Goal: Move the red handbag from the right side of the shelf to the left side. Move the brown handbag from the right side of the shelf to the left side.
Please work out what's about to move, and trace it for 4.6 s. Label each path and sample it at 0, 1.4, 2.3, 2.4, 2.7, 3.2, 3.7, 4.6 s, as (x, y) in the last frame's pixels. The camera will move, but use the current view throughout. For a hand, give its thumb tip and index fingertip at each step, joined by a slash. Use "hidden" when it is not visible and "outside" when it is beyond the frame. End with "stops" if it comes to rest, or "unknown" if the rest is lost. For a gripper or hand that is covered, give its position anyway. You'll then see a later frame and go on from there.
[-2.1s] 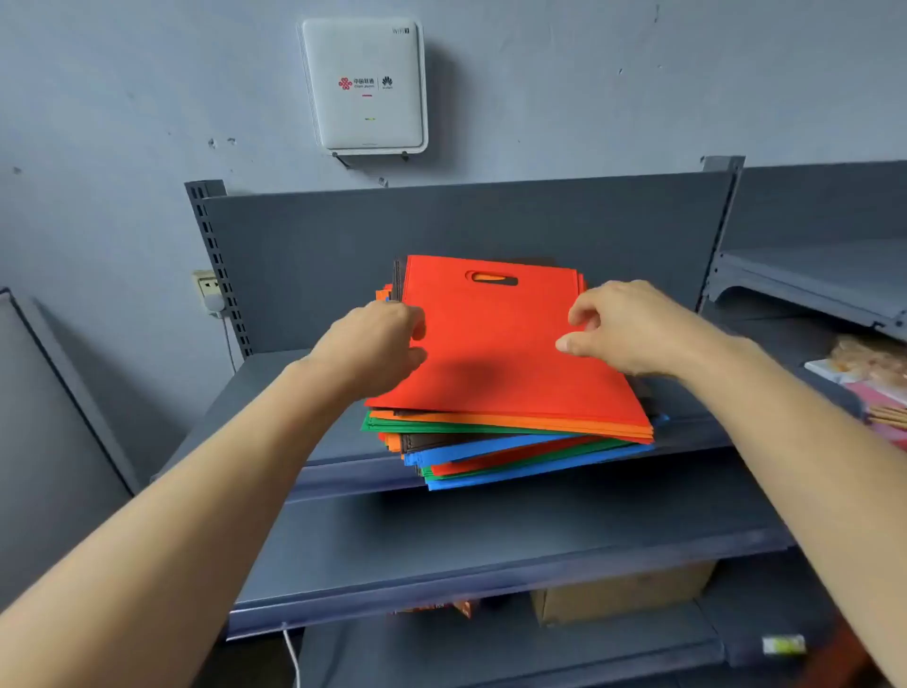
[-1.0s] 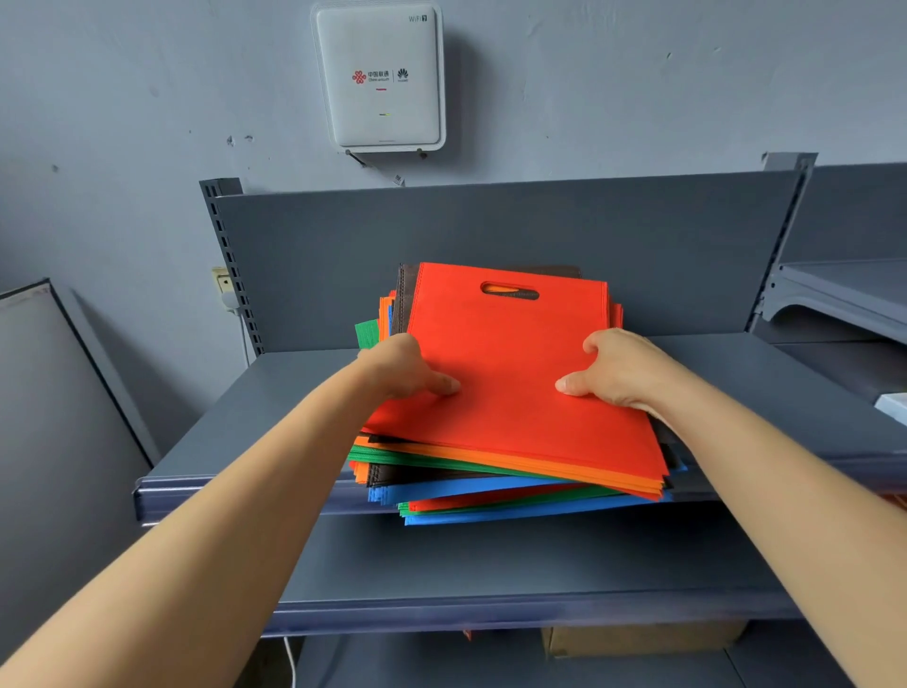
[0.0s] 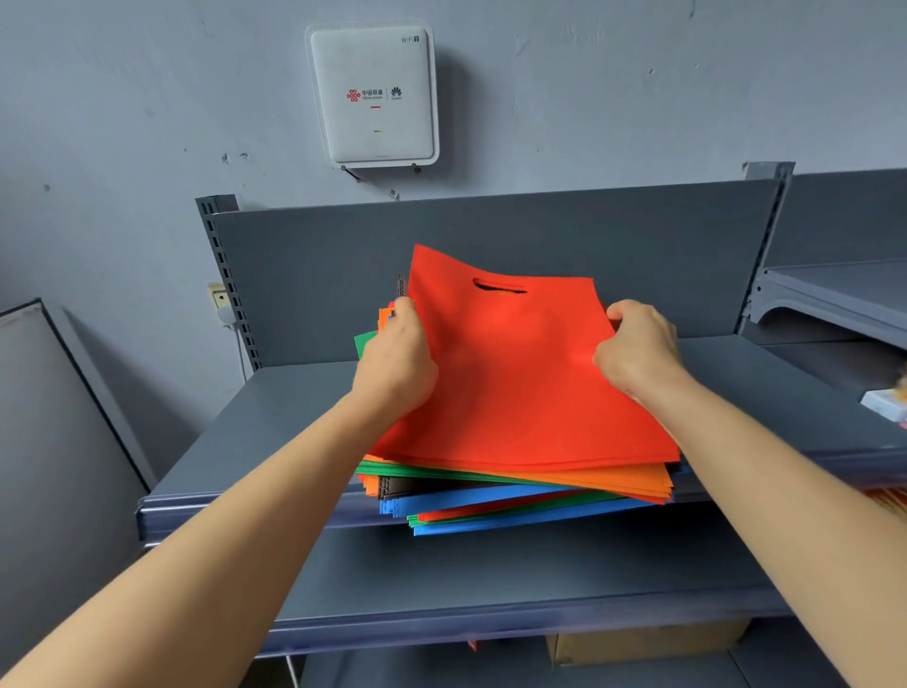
brown non-woven handbags: (403, 303) (403, 303) (403, 303) (403, 303) (403, 303) (403, 303) (403, 303) (498, 361)
right hand: (616, 346)/(612, 317) outside unknown

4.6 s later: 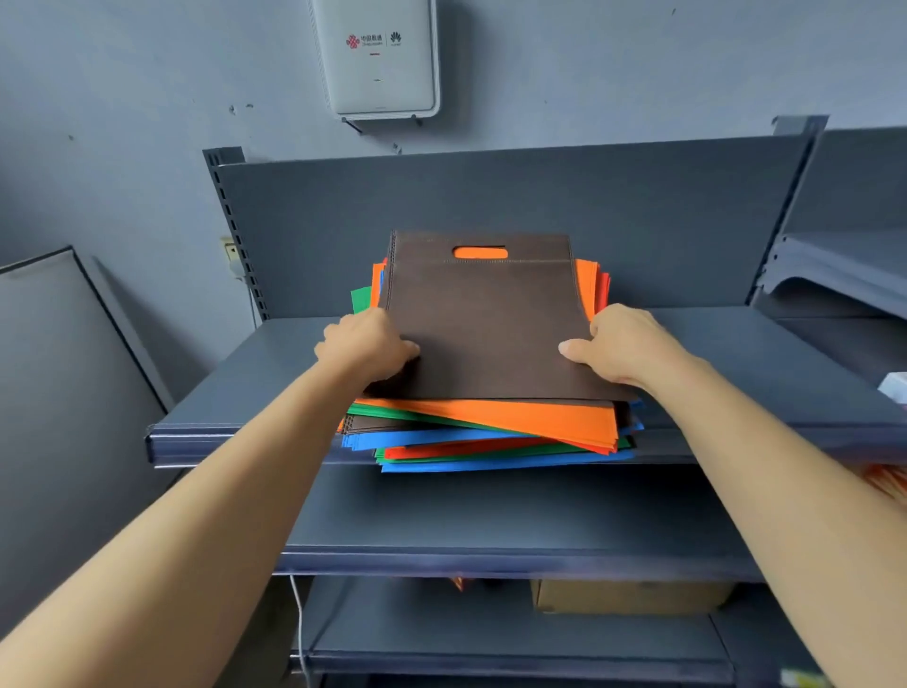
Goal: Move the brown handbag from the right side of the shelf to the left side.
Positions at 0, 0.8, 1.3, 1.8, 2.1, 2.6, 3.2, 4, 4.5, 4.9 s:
brown non-woven handbags: (485, 319) (450, 319) (426, 332) (373, 333) (219, 375) hidden hidden hidden hidden hidden
left hand: (419, 345)/(379, 344) (352, 326)/(372, 305) (330, 340)/(348, 312) (238, 349)/(267, 299) (48, 424)/(83, 346) unknown
right hand: (563, 339)/(601, 356) (530, 330)/(552, 327) (502, 325)/(519, 318) (480, 312)/(483, 295) (384, 320)/(382, 284) outside unknown

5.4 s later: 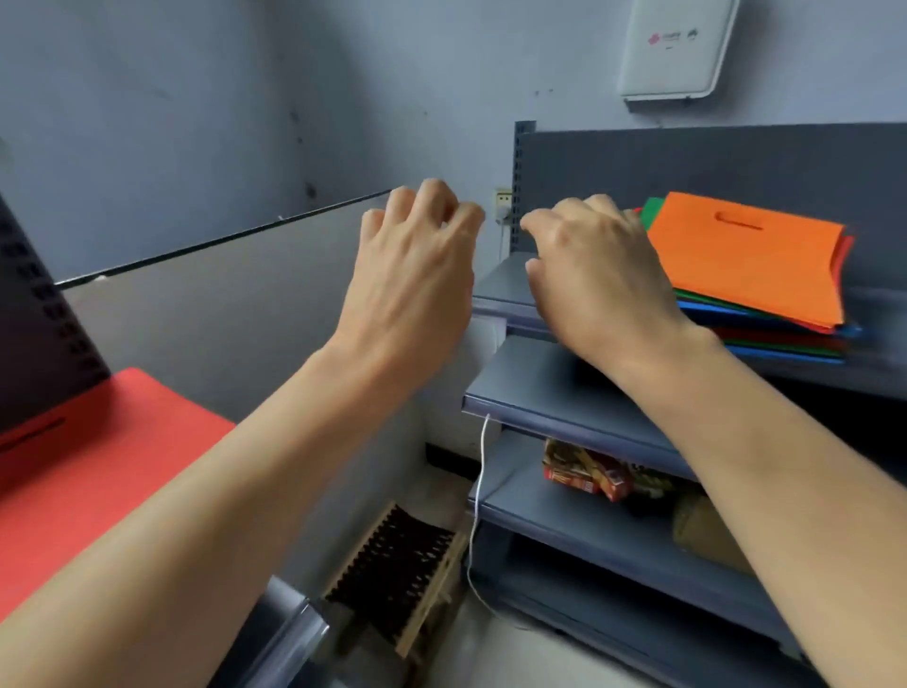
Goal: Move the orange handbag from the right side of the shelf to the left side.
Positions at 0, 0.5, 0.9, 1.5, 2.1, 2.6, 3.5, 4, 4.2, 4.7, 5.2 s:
orange non-woven handbags: (744, 260) (744, 260) (744, 260) (733, 263) (738, 265) (705, 259) (673, 264) (654, 218) (656, 205) (682, 215) (575, 234)
left hand: (436, 264)/(458, 236) (726, 231)/(738, 211) (676, 244)/(676, 234) (683, 260)/(657, 252) (669, 249)/(689, 253) (630, 230)/(639, 234) (602, 242)/(621, 228) (577, 212)/(594, 191) (574, 209)/(588, 182) (581, 235)/(587, 189) (457, 264)/(452, 204)
right hand: (555, 246)/(536, 225) (866, 241)/(856, 224) (797, 246)/(825, 241) (766, 268)/(807, 274) (765, 271)/(796, 272) (755, 263)/(784, 267) (732, 256)/(748, 253) (745, 210)/(739, 173) (746, 198)/(742, 155) (794, 215)/(783, 162) (686, 230)/(669, 172)

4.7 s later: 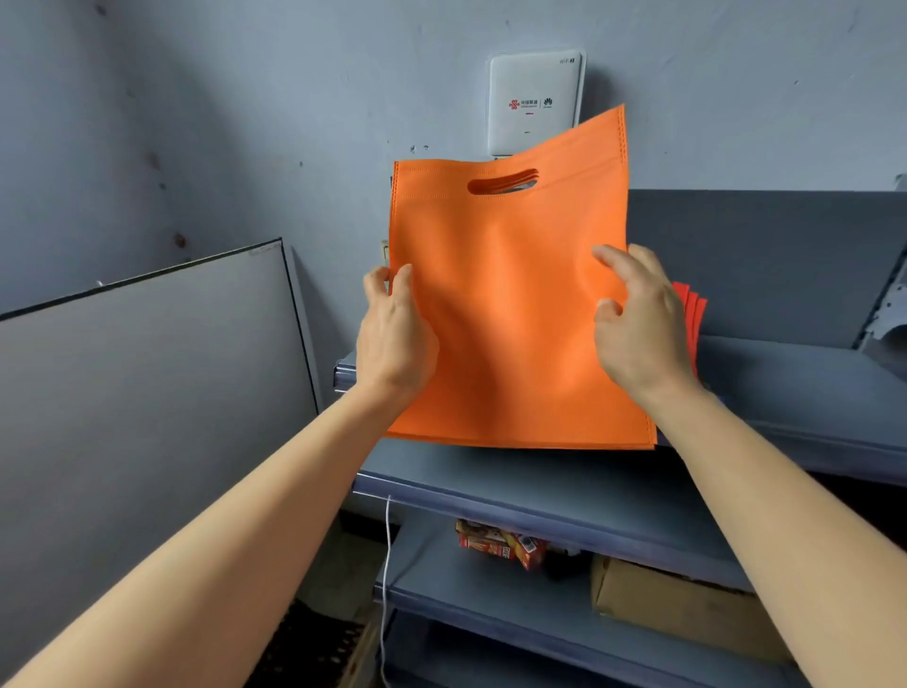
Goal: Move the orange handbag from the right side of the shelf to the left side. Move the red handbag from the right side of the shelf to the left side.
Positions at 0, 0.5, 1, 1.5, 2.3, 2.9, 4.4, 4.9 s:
orange non-woven handbags: (510, 298) (354, 344) hidden hidden hidden hidden hidden hidden
left hand: (402, 322)/(409, 267) (185, 394)/(185, 308) unknown
right hand: (616, 299)/(600, 243) (488, 334)/(463, 264) outside unknown

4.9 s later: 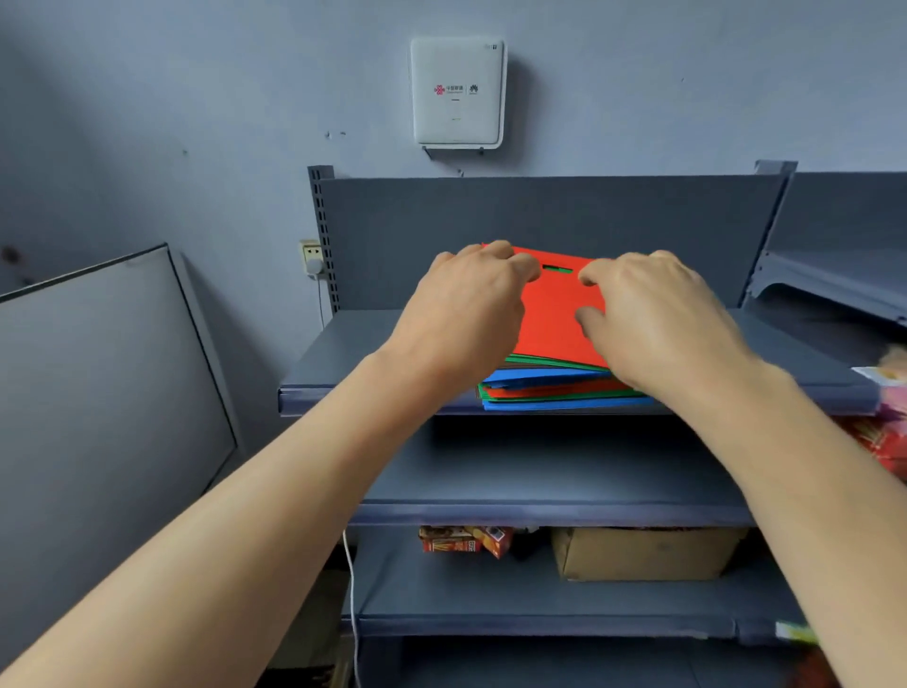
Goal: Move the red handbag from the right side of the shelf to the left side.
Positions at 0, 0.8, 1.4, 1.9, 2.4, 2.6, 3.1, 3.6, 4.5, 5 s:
red non-woven handbags: (556, 309) (556, 309) (555, 313) (569, 314) (519, 301) (496, 307) (489, 311) (462, 288) (87, 520) hidden
left hand: (502, 274)/(526, 265) (472, 305)/(473, 301) (507, 321)/(482, 317) (504, 312)/(534, 281) (448, 289)/(446, 262) (436, 311)/(425, 290) (417, 310)/(434, 289) (373, 306)/(393, 266) outside unknown
right hand: (592, 294)/(589, 277) (572, 292)/(594, 284) (584, 321)/(609, 311) (583, 318)/(612, 309) (559, 310)/(585, 296) (537, 306)/(559, 309) (549, 320)/(556, 315) (549, 301)/(535, 265) (385, 470)/(326, 374) unknown

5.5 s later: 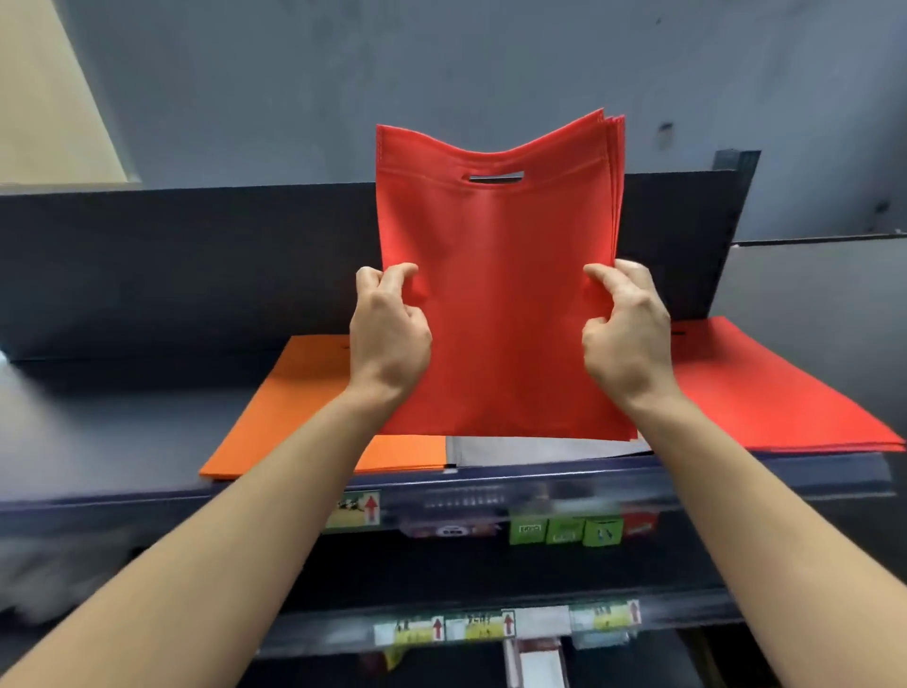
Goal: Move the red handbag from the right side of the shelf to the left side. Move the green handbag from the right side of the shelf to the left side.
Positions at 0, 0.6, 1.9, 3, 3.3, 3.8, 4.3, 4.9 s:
red non-woven handbags: (503, 288) (154, 312) (760, 305) (782, 380) (782, 380) hidden hidden hidden
left hand: (399, 302)/(412, 259) (45, 324)/(73, 288) (654, 294)/(663, 262) (685, 345)/(678, 339) outside outside outside outside
right hand: (607, 324)/(594, 264) (248, 319)/(243, 271) (888, 330)/(870, 271) (851, 347)/(827, 333) outside unknown

